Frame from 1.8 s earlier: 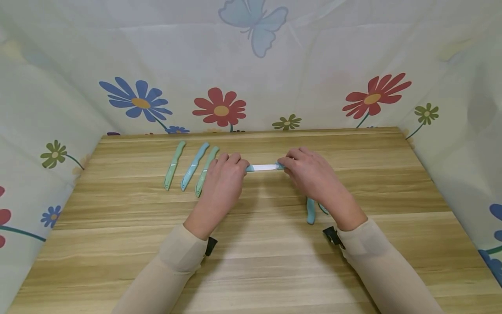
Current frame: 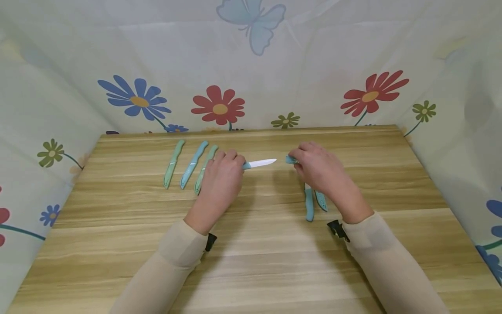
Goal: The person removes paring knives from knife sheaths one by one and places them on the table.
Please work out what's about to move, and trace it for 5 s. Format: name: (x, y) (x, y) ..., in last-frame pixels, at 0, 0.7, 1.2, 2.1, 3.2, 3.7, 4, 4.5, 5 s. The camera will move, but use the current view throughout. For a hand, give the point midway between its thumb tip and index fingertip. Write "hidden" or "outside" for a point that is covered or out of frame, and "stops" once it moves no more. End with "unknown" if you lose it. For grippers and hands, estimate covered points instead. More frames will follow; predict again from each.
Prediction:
blue paring knife with white blade: (250, 165) (256, 168) (265, 173) (282, 183) (286, 181) (288, 178) (289, 177) (289, 180) (285, 215)
blue knife sheath: (291, 160) (300, 166) (302, 172) (302, 195) (303, 201) stops
left hand: (237, 166) (243, 172) (255, 178) (271, 189) (276, 188) (280, 189) (281, 189) (280, 188) (274, 184)
right hand: (286, 162) (291, 166) (290, 170) (290, 181) (290, 188) (293, 177) (294, 177) (293, 176) (286, 173)

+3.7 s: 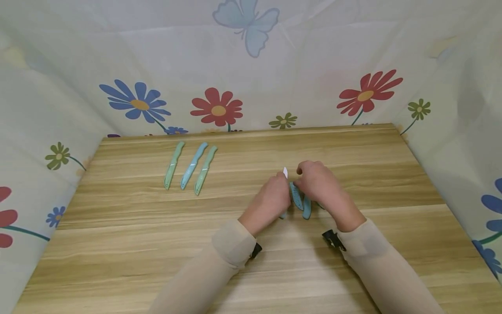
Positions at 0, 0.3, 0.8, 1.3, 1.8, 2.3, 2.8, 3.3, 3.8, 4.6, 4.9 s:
blue paring knife with white blade: (285, 177) (287, 175) (286, 179) (277, 203) stops
green paring knife: (207, 163) (207, 163) (207, 163) (207, 163) (207, 163) (207, 163) (207, 163) hidden hidden (220, 172) (222, 172)
green knife sheath: (199, 181) (199, 181) (199, 181) (199, 181) (199, 181) (199, 181) (199, 181) (199, 181) (211, 183) (229, 185) (233, 183)
left hand: (278, 188) (279, 188) (278, 187) (272, 183) (254, 174) (223, 158) (210, 150) (207, 148) (208, 147) (211, 152) (212, 154)
right hand: (290, 176) (291, 176) (290, 175) (283, 172) (275, 174) (264, 177) (256, 179) (256, 179) (256, 179) (243, 184) (238, 190)

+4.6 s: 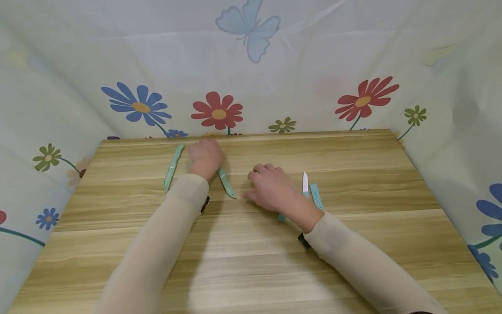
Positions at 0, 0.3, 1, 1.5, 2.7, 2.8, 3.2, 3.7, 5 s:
green paring knife: (221, 173) (223, 172) (228, 169) (234, 161) (245, 163) (245, 165) (246, 169) (248, 171) (251, 168)
green knife sheath: (228, 188) (233, 185) (238, 180) (244, 172) (265, 168) (266, 168) (268, 170) stops
left hand: (211, 155) (211, 157) (217, 157) (217, 147) (226, 155) (226, 157) (227, 164) (229, 166) (249, 171)
right hand: (242, 187) (238, 192) (242, 188) (249, 178) (268, 171) (269, 171) stops

